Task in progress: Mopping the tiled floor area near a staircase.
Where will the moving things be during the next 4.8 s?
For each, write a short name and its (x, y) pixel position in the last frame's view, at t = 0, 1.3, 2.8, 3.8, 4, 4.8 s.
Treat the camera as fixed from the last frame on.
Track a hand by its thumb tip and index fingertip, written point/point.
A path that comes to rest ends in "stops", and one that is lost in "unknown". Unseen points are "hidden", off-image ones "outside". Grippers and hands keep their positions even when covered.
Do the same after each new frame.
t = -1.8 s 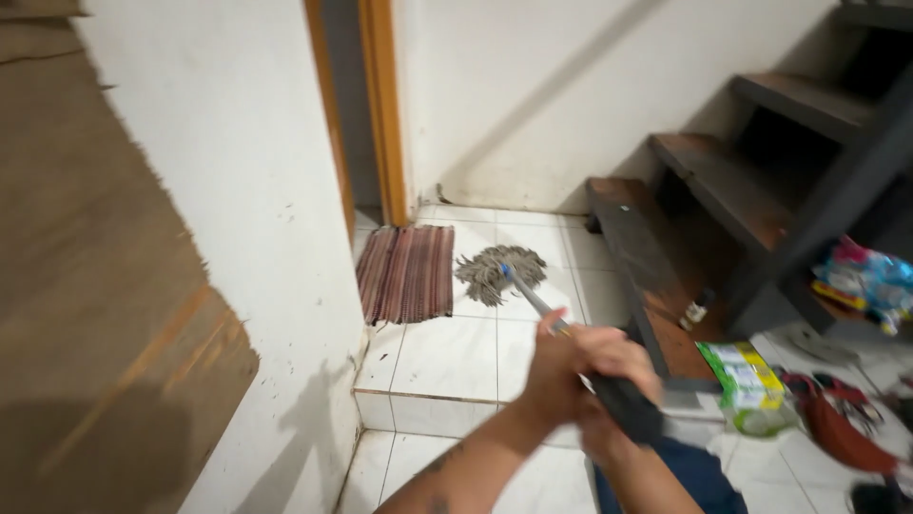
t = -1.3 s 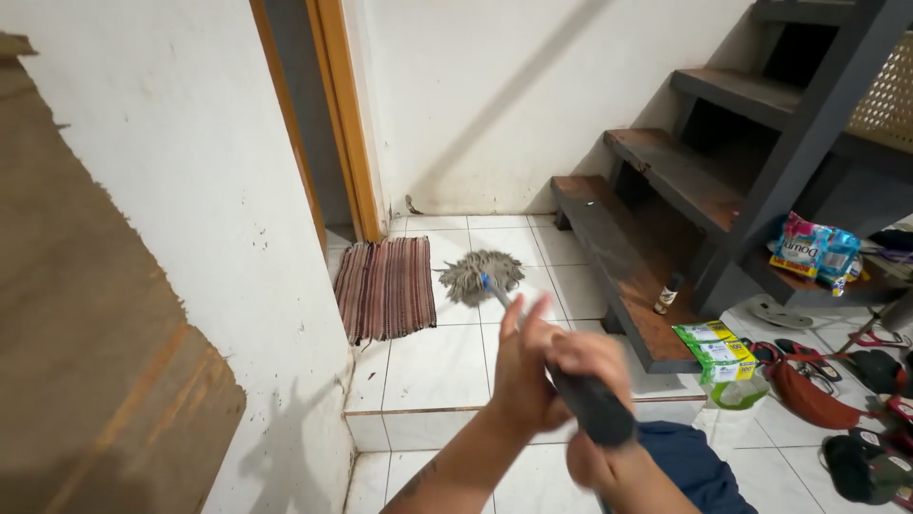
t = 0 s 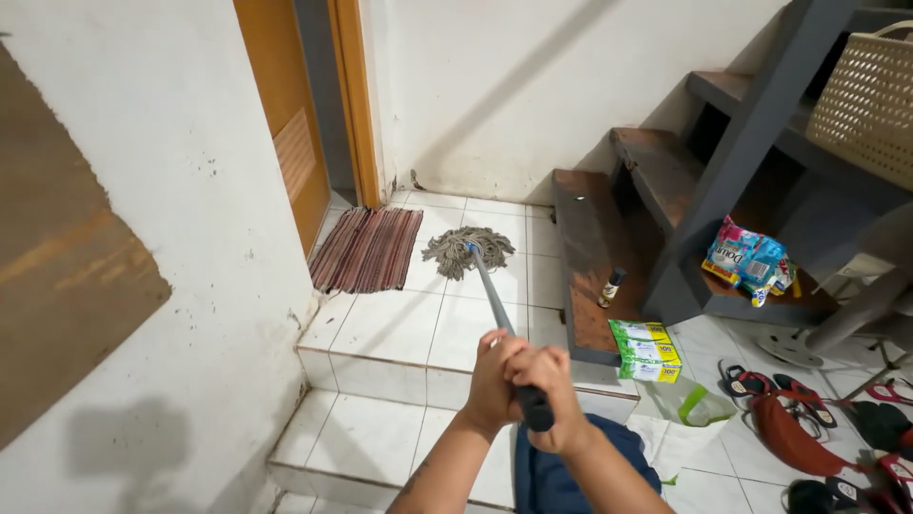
grey string mop with black-tipped handle: (495, 303) (450, 267) (417, 233) (527, 306) (522, 290) (407, 252)
left hand: (541, 386)/(533, 358) (479, 339)/(472, 319) (436, 286)/(432, 267) (616, 421)/(595, 337) (580, 362)/(571, 312) (434, 319)/(440, 299)
right hand: (518, 402)/(518, 378) (448, 360)/(446, 329) (399, 297)/(405, 275) (579, 432)/(600, 383) (567, 373)/(573, 334) (390, 330)/(397, 304)

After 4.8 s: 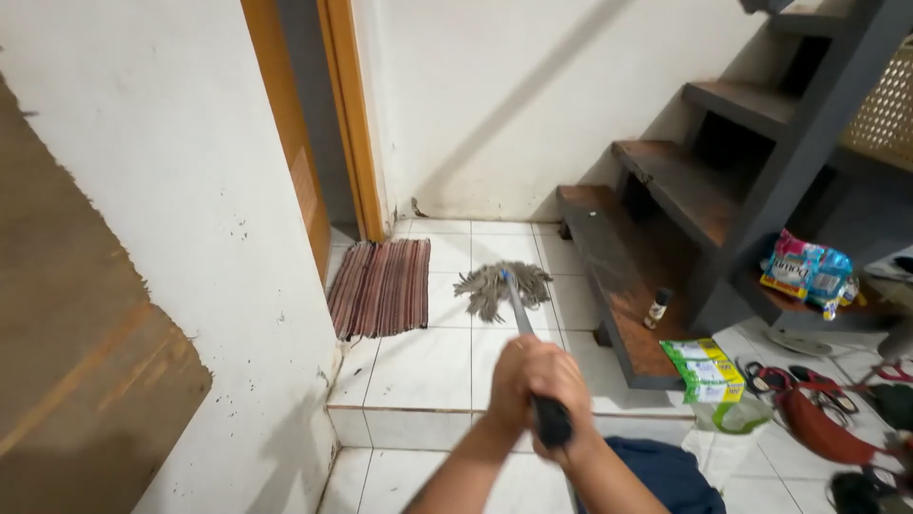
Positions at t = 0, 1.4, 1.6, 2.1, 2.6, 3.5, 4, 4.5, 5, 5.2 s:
grey string mop with black-tipped handle: (519, 311) (501, 281) (550, 318) (613, 332) (728, 356) (523, 284) (519, 295) (518, 296) (587, 303) (661, 328)
left hand: (559, 388)/(558, 361) (512, 335)/(518, 342) (580, 381)/(570, 374) (657, 416)/(645, 412) outside/(818, 464) (494, 415)/(486, 399) (536, 311)/(527, 307) (547, 359)/(539, 348) (628, 384)/(615, 368) (751, 466)/(726, 406)
right hand: (526, 416)/(533, 384) (486, 366)/(486, 338) (557, 434)/(559, 406) (626, 466)/(615, 422) outside/(737, 456) (470, 391)/(465, 353) (507, 384)/(523, 376) (481, 439)/(503, 400) (609, 406)/(616, 375) (764, 475)/(737, 411)

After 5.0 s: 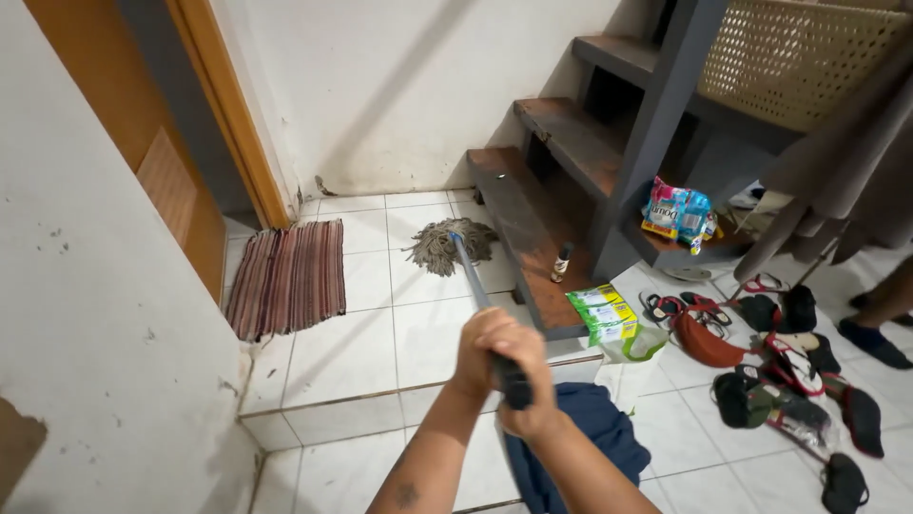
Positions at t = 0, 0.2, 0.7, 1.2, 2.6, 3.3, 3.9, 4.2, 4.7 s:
grey string mop with black-tipped handle: (474, 280) (535, 295) (546, 303) (539, 277) (419, 279) (507, 276) (525, 308) (539, 309) (434, 285)
left hand: (523, 351)/(513, 337) (625, 406)/(603, 356) (556, 357)/(567, 357) (564, 318)/(559, 314) (457, 337)/(462, 330) (555, 325)/(543, 327) (577, 377)/(564, 369) (619, 385)/(602, 355) (494, 347)/(483, 334)
right hand: (499, 379)/(502, 347) (622, 418)/(599, 362) (602, 453)/(583, 403) (576, 361)/(552, 333) (414, 405)/(418, 348) (544, 383)/(537, 343) (566, 439)/(564, 405) (620, 445)/(619, 396) (467, 405)/(463, 354)

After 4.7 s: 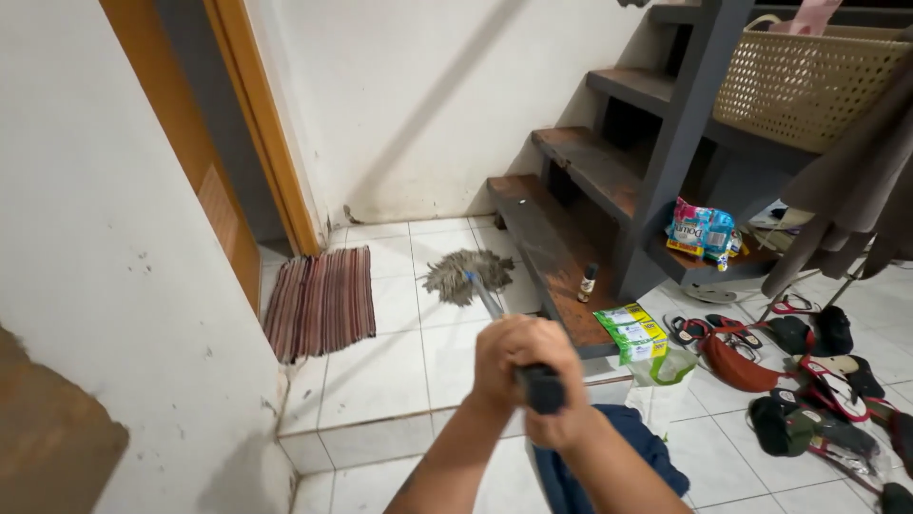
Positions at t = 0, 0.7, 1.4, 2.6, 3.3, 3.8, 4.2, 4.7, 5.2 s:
grey string mop with black-tipped handle: (489, 303) (430, 297) (451, 307) (615, 327) (611, 335) (490, 302) (452, 318) (432, 314) (479, 300)
left hand: (544, 361)/(532, 350) (477, 370)/(470, 359) (508, 367)/(496, 362) (653, 383)/(636, 382) (680, 404)/(657, 375) (528, 363)/(521, 359) (502, 386)/(497, 373) (473, 370)/(475, 360) (532, 358)/(533, 350)
right hand: (531, 410)/(522, 364) (431, 408)/(439, 377) (466, 404)/(463, 374) (683, 450)/(658, 411) (710, 462)/(681, 407) (509, 393)/(494, 365) (458, 416)/(465, 387) (449, 424)/(443, 386) (523, 411)/(519, 365)

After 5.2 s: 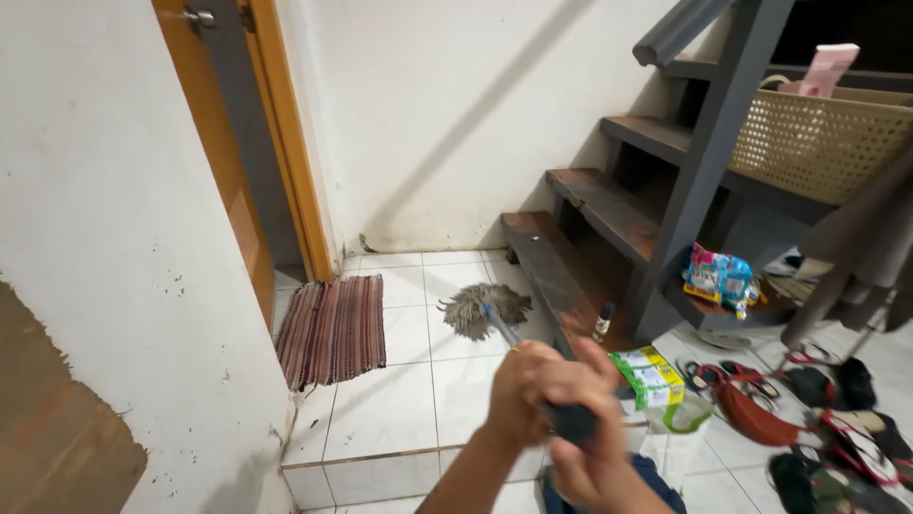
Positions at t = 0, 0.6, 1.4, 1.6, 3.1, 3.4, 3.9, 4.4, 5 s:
grey string mop with black-tipped handle: (506, 331) (608, 340) (733, 388) (676, 356) (455, 320) (439, 326) (417, 331) (407, 338) (520, 343)
left hand: (557, 392)/(557, 383) (655, 402)/(637, 388) (853, 510)/(767, 441) (752, 430)/(706, 398) (517, 383)/(509, 346) (488, 402)/(482, 373) (458, 399)/(455, 391) (468, 417)/(464, 389) (628, 422)/(599, 376)
right hand: (554, 443)/(548, 396) (679, 432)/(665, 406) outside/(892, 487) (802, 464)/(756, 417) (503, 394)/(484, 350) (455, 422)/(449, 377) (410, 447)/(412, 410) (425, 458)/(424, 405) (636, 437)/(596, 377)

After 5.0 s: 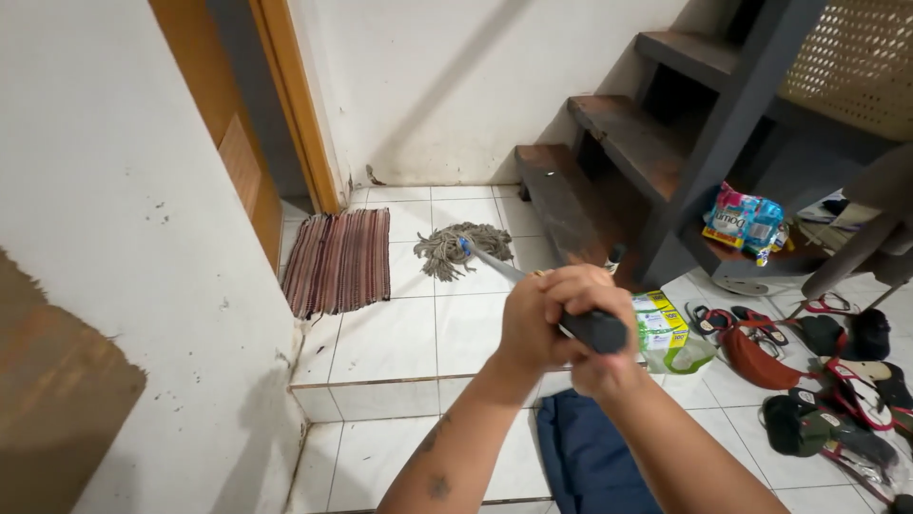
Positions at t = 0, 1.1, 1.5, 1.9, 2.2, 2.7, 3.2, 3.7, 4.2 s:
grey string mop with black-tipped handle: (501, 266) (636, 277) (563, 270) (492, 267) (428, 273) (390, 271) (389, 279) (474, 315) (637, 323)
left hand: (603, 349)/(582, 303) (718, 362)/(678, 310) (625, 346)/(602, 333) (555, 362)/(548, 320) (467, 329)/(467, 314) (430, 345)/(425, 333) (448, 367)/(461, 328) (584, 421)/(572, 346) (791, 425)/(734, 349)
right hand: (604, 365)/(574, 304) (796, 395)/(726, 331) (629, 375)/(597, 341) (545, 378)/(517, 328) (416, 386)/(411, 347) (370, 399)/(376, 359) (410, 397)/(415, 347) (611, 501)/(568, 387) outside/(817, 377)

